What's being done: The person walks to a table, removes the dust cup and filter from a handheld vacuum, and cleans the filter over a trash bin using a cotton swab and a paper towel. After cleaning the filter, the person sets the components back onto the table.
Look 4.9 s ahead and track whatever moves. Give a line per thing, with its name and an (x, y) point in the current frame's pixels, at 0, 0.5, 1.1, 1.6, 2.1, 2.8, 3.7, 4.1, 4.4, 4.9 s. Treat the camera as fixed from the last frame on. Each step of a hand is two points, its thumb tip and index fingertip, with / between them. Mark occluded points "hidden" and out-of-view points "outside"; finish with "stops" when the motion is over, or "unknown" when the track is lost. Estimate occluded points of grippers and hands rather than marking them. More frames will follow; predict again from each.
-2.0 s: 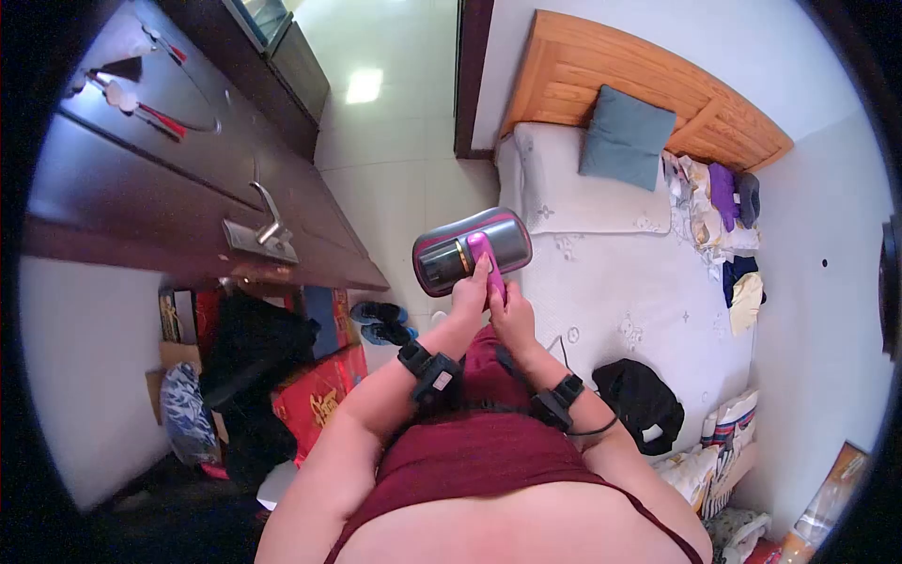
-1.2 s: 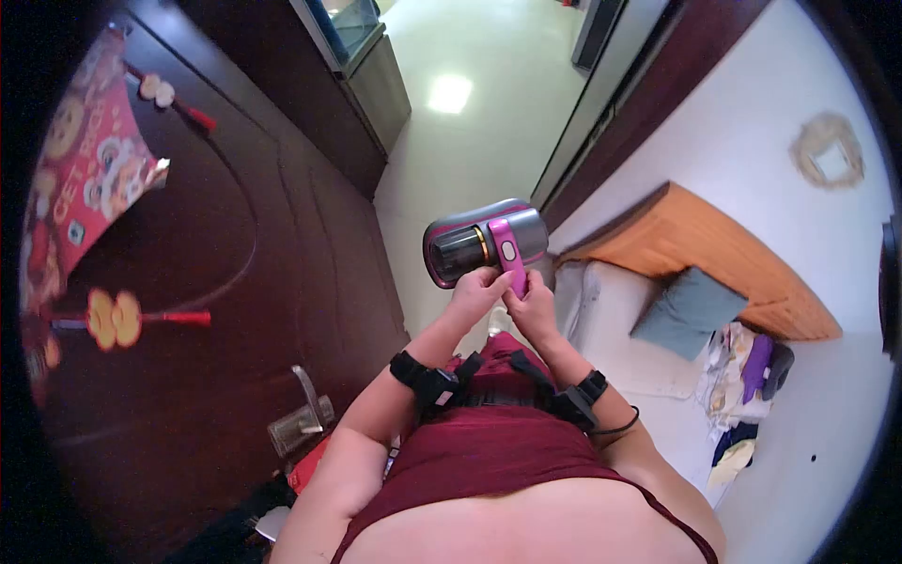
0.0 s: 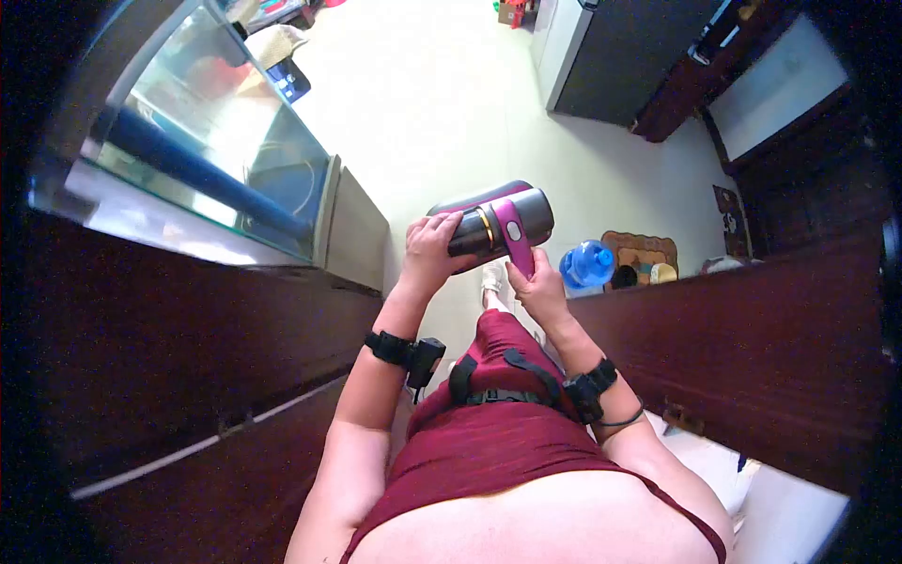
gray and magenta handheld vacuum: (507, 221) (467, 103) (461, 28) outside outside outside outside outside outside outside
clear gold-rimmed dust cup: (468, 233) (437, 103) (434, 22) outside outside outside outside outside stops
left hand: (469, 257)/(458, 212) (441, 120)/(430, 92) (435, 31)/(430, 15) outside outside outside outside outside stops
right hand: (508, 265)/(521, 255) (470, 117)/(482, 115) (461, 31)/(471, 33) outside outside outside outside outside outside outside

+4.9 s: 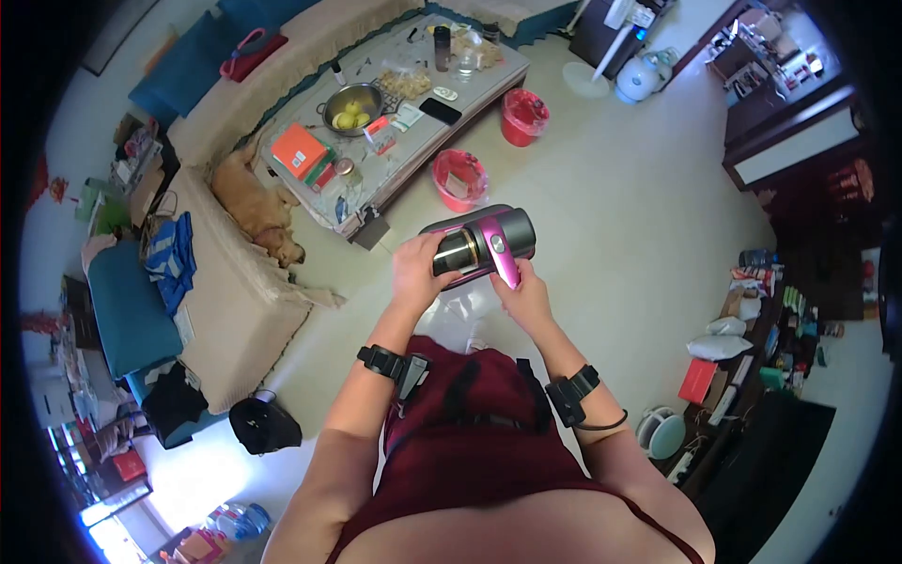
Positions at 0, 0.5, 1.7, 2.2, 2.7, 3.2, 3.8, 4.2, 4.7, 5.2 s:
gray and magenta handheld vacuum: (492, 238) (473, 149) (387, 147) stops
clear gold-rimmed dust cup: (454, 252) (440, 152) (372, 153) (373, 162) (401, 134) (440, 136) (448, 142) (446, 145) (443, 158) (449, 176)
small black and gray vacuum filter: hidden hidden hidden hidden hidden hidden (456, 139) (456, 142) (458, 149) (466, 163)
left hand: (456, 278)/(445, 236) (446, 172)/(430, 140) (380, 161)/(363, 150) (381, 169)/(363, 158) (410, 142)/(391, 131) (447, 144)/(432, 131) (454, 152)/(440, 137) (452, 153)/(437, 140) (451, 164)/(434, 155) (458, 181)/(440, 174)
right hand: (493, 277)/(507, 269) (478, 169)/(490, 167) (392, 155)/(398, 147) (388, 155)/(394, 149) (416, 139)/(416, 144) (453, 137)/(450, 135) (460, 147)/(459, 145) (461, 144)/(460, 145) (465, 149)/(463, 148) (471, 169)/(471, 163)

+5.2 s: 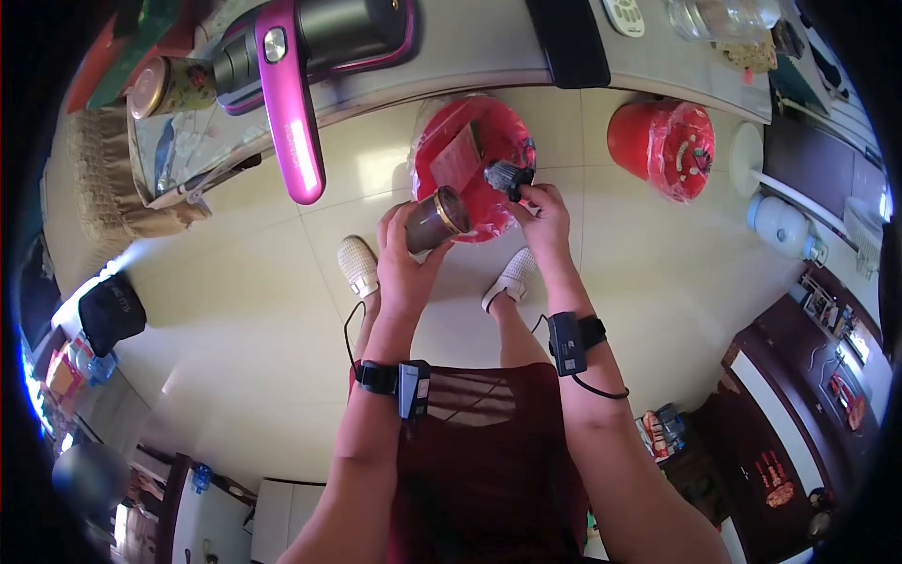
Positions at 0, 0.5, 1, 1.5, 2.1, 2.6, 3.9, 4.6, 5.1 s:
clear gold-rimmed dust cup: (435, 220) (451, 218) (455, 210) stops
small black and gray vacuum filter: (509, 179) (508, 184) (504, 186) (505, 187) (500, 187) (497, 189) (508, 184) (498, 183) (485, 185)
left hand: (447, 245)/(416, 204) (459, 241)/(435, 202) (462, 233)/(436, 195) stops
right hand: (505, 205)/(518, 191) (508, 204)/(511, 191) (509, 208)/(509, 195) (509, 204)/(507, 200) (509, 206)/(505, 200) (504, 206)/(503, 196) (509, 199)/(509, 196) (508, 201)/(504, 194) (495, 204)/(491, 201)

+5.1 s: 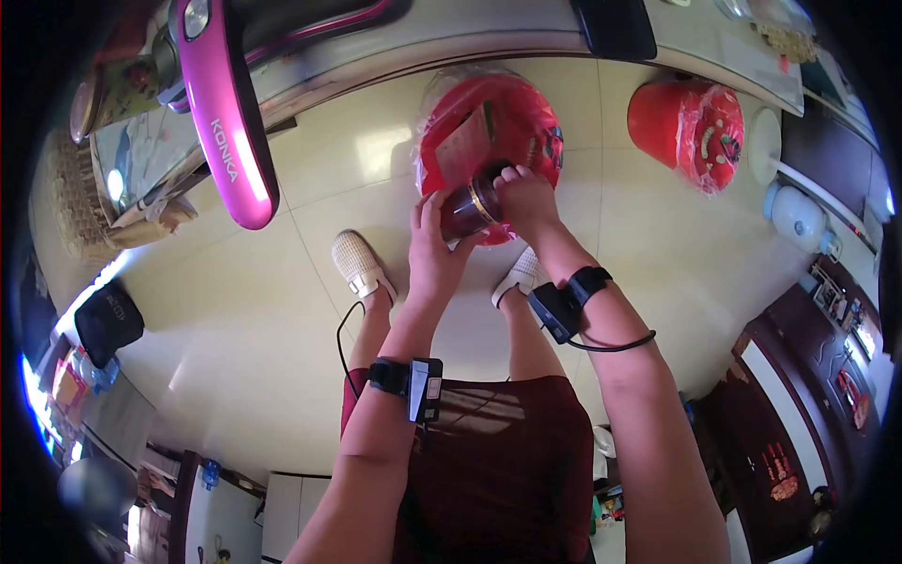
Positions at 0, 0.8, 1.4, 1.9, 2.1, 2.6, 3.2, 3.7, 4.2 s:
clear gold-rimmed dust cup: (471, 209) (473, 208) (479, 214) (488, 225) (484, 224) (482, 221) (481, 219) (481, 224) (475, 263)
small black and gray vacuum filter: (498, 173) (519, 170) (521, 172) (528, 174) (527, 179) (514, 179) (516, 183) (530, 181) (514, 196)
left hand: (479, 233)/(448, 186) (479, 235)/(451, 188) (486, 240)/(456, 194) (495, 249)/(466, 201) (492, 248)/(463, 201) (491, 247)/(460, 199) (490, 245)/(459, 201) (487, 257)/(461, 212) (482, 286)/(459, 254)
right hand: (511, 195)/(504, 191) (530, 180)/(531, 178) (529, 186)/(532, 183) (533, 198)/(537, 189) (534, 201)/(534, 196) (527, 204)/(520, 196) (522, 201)/(521, 199) (529, 200)/(533, 195) (522, 199)/(518, 198)

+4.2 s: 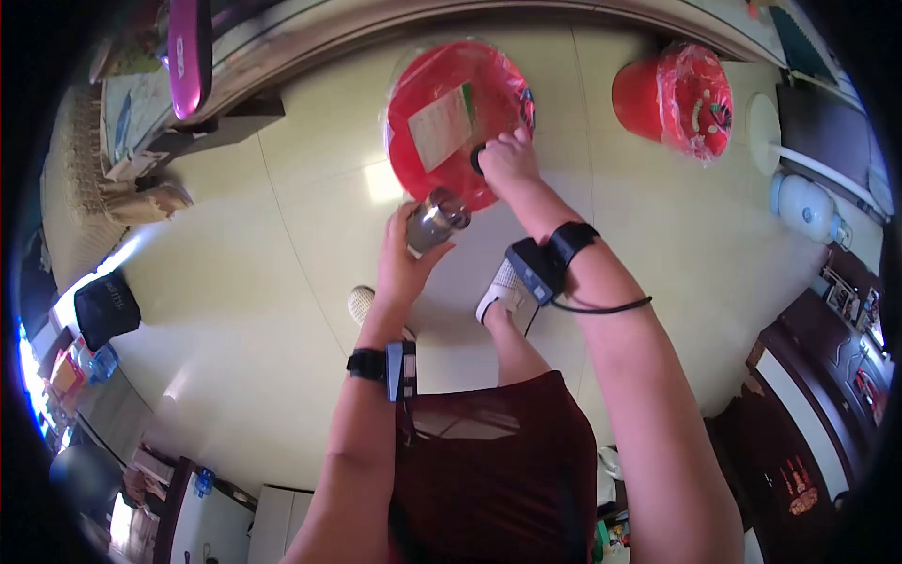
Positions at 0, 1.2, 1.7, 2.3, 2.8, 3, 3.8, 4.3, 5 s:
clear gold-rimmed dust cup: (435, 221) (454, 206) (453, 207) (454, 204) (455, 206) (454, 206) (456, 203) (444, 192) (447, 140)
small black and gray vacuum filter: (481, 158) (480, 161) (481, 160) (479, 143) (485, 136) (488, 132) (493, 155) (494, 159) (489, 137)
left hand: (445, 249)/(416, 211) (469, 231)/(434, 187) (469, 231)/(434, 186) (471, 231)/(436, 185) (472, 229)/(436, 187) (471, 228)/(435, 187) (470, 227)/(436, 186) (448, 220)/(434, 164) (423, 168)/(448, 114)
right hand: (489, 159)/(487, 161) (487, 157)/(484, 156) (497, 164)/(493, 163) (489, 156)/(488, 153) (509, 129)/(511, 142) (516, 121)/(516, 136) (500, 168)/(501, 161) (505, 164)/(504, 163) (502, 156)/(503, 146)

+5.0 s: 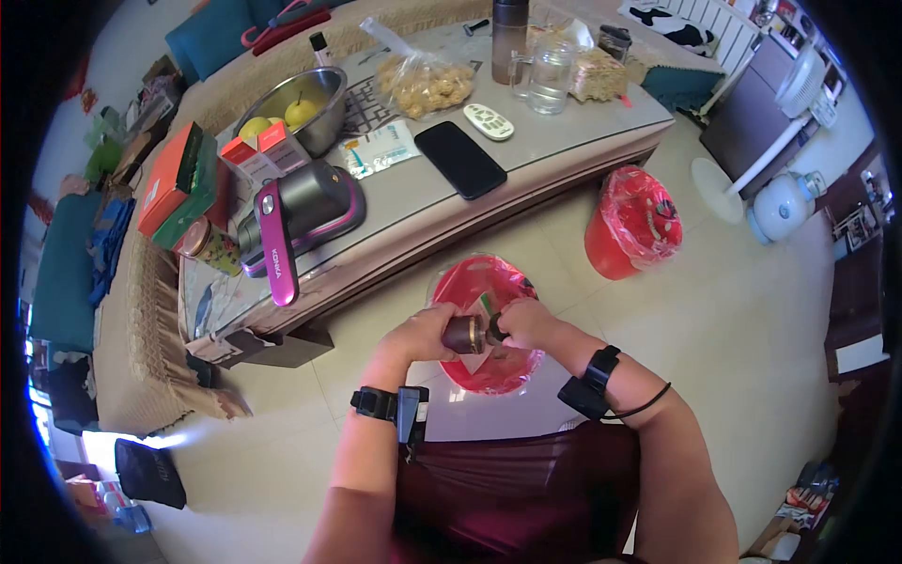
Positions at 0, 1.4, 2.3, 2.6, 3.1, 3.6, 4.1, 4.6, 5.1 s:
clear gold-rimmed dust cup: (464, 334) (458, 329) (461, 316) (439, 282) (445, 289) (466, 319) (474, 321) (468, 325) (445, 280)
small black and gray vacuum filter: (498, 329) (504, 343) (501, 308) (513, 295) (516, 288) (512, 308) stops
left hand: (452, 359)/(459, 315) (449, 353)/(451, 313) (456, 343)/(453, 297) (437, 312)/(435, 260) (441, 316)/(443, 259) (459, 342)/(471, 309) (465, 342)/(485, 314) (460, 346)/(480, 309) (413, 280)/(439, 253)
right hand: (512, 339)/(511, 332) (510, 349)/(510, 343) (510, 317)/(518, 317) (530, 293)/(529, 299) (533, 284)/(532, 292) (519, 317)/(530, 313) (522, 315)/(535, 310) (518, 315)/(532, 311) (521, 308)/(529, 308)

